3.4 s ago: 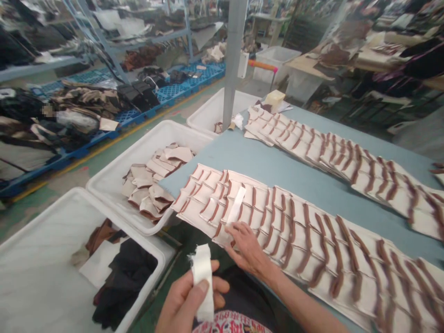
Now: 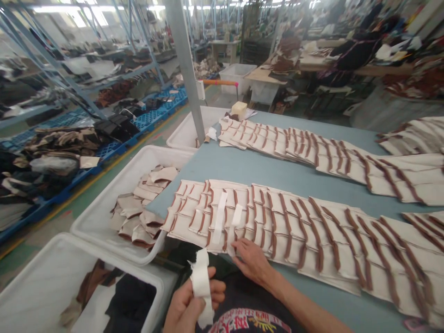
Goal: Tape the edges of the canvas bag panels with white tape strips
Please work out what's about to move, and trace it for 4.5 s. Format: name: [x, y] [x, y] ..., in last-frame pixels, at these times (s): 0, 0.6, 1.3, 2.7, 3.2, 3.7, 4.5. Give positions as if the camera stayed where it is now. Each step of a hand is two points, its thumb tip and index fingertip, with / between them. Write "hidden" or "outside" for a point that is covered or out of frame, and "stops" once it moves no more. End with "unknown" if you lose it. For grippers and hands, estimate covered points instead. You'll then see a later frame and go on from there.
bundle of white tape strips: [201, 282] [222, 289] [235, 290] hidden hidden [218, 266] [236, 288]
white tape strip: hidden hidden hidden [255, 187] [258, 178] [256, 207] [252, 222]
left hand: [211, 296]/[213, 271] [222, 297]/[230, 256] [252, 314]/[256, 264] unknown
right hand: [235, 255]/[231, 250] [254, 291]/[248, 278] [247, 280]/[244, 292] [253, 159]/[255, 160] [260, 169]/[260, 173] [257, 232]/[257, 234] [252, 297]/[243, 299]

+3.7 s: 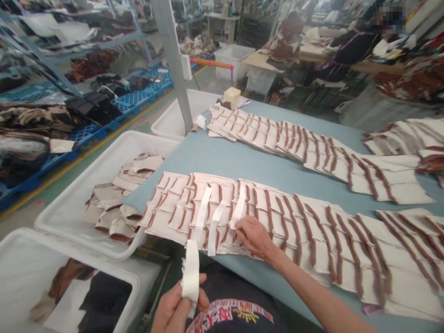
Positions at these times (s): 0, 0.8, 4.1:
bundle of white tape strips: [191, 273] [198, 316] [178, 278]
white tape strip: [239, 205] [235, 218] [235, 218]
left hand: [196, 288]/[203, 276] outside/[215, 268] [181, 275]/[192, 264]
right hand: [238, 231]/[238, 233] [217, 327]/outside [227, 188]/[223, 194]

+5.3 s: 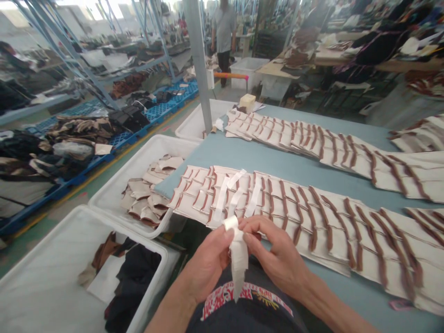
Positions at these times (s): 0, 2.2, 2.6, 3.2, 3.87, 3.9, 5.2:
bundle of white tape strips: [237, 252] hidden hidden [213, 243] [234, 236] [234, 237] hidden
white tape strip: hidden [255, 158] [246, 178] [243, 185] stops
right hand: [245, 233]/[244, 243] [256, 147]/[257, 147] [249, 171]/[251, 170] [248, 189]/[249, 188] [246, 240]/[241, 238] [246, 241]/[241, 239] unknown

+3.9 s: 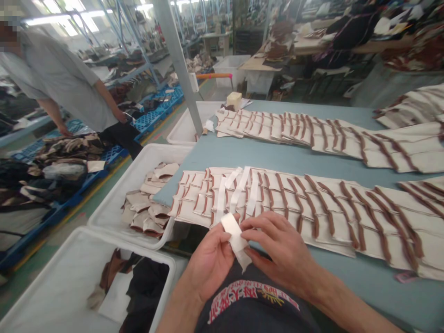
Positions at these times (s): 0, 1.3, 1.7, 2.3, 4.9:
bundle of white tape strips: [236, 239] hidden hidden [216, 253] hidden

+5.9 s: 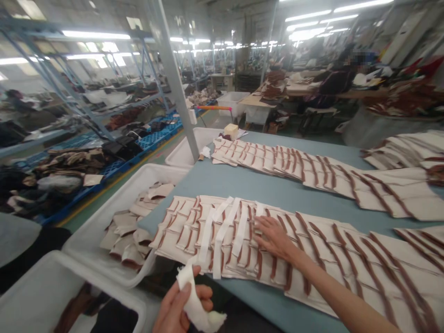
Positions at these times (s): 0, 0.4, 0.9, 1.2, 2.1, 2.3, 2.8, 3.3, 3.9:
bundle of white tape strips: [194, 301] [165, 297] [148, 309] [163, 303] [174, 301] [174, 299] [177, 279] [178, 283] [202, 275]
left hand: [190, 277]/[196, 264] [157, 273]/[173, 256] [144, 278]/[161, 260] [158, 271]/[174, 257] [169, 266]/[174, 266] [168, 270]/[179, 262] [182, 289]/[196, 263] [179, 266]/[195, 266] [207, 271]/[218, 270]
right hand: [259, 233]/[257, 229] [201, 282]/[194, 270] [158, 307]/[148, 312] [172, 294]/[166, 303] [187, 291]/[182, 301] [188, 287]/[184, 297] [192, 267]/[195, 275] [187, 269]/[190, 267] [212, 262]/[211, 267]

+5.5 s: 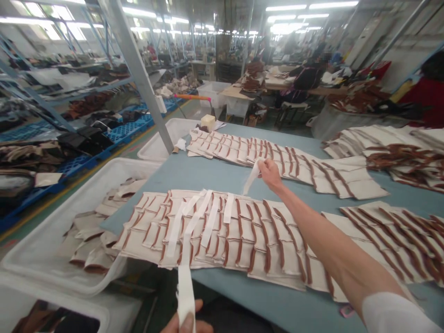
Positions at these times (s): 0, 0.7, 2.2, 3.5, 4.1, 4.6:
bundle of white tape strips: hidden [190, 294] [167, 316] [184, 288] [190, 286] [191, 278]
white tape strip: [252, 176] [247, 223] [240, 209] stops
right hand: [256, 162]/[256, 163] [245, 223]/[247, 225] [188, 314]/[176, 330] [189, 295]/[189, 285] [202, 269]/[202, 261] [192, 290]/[197, 266]

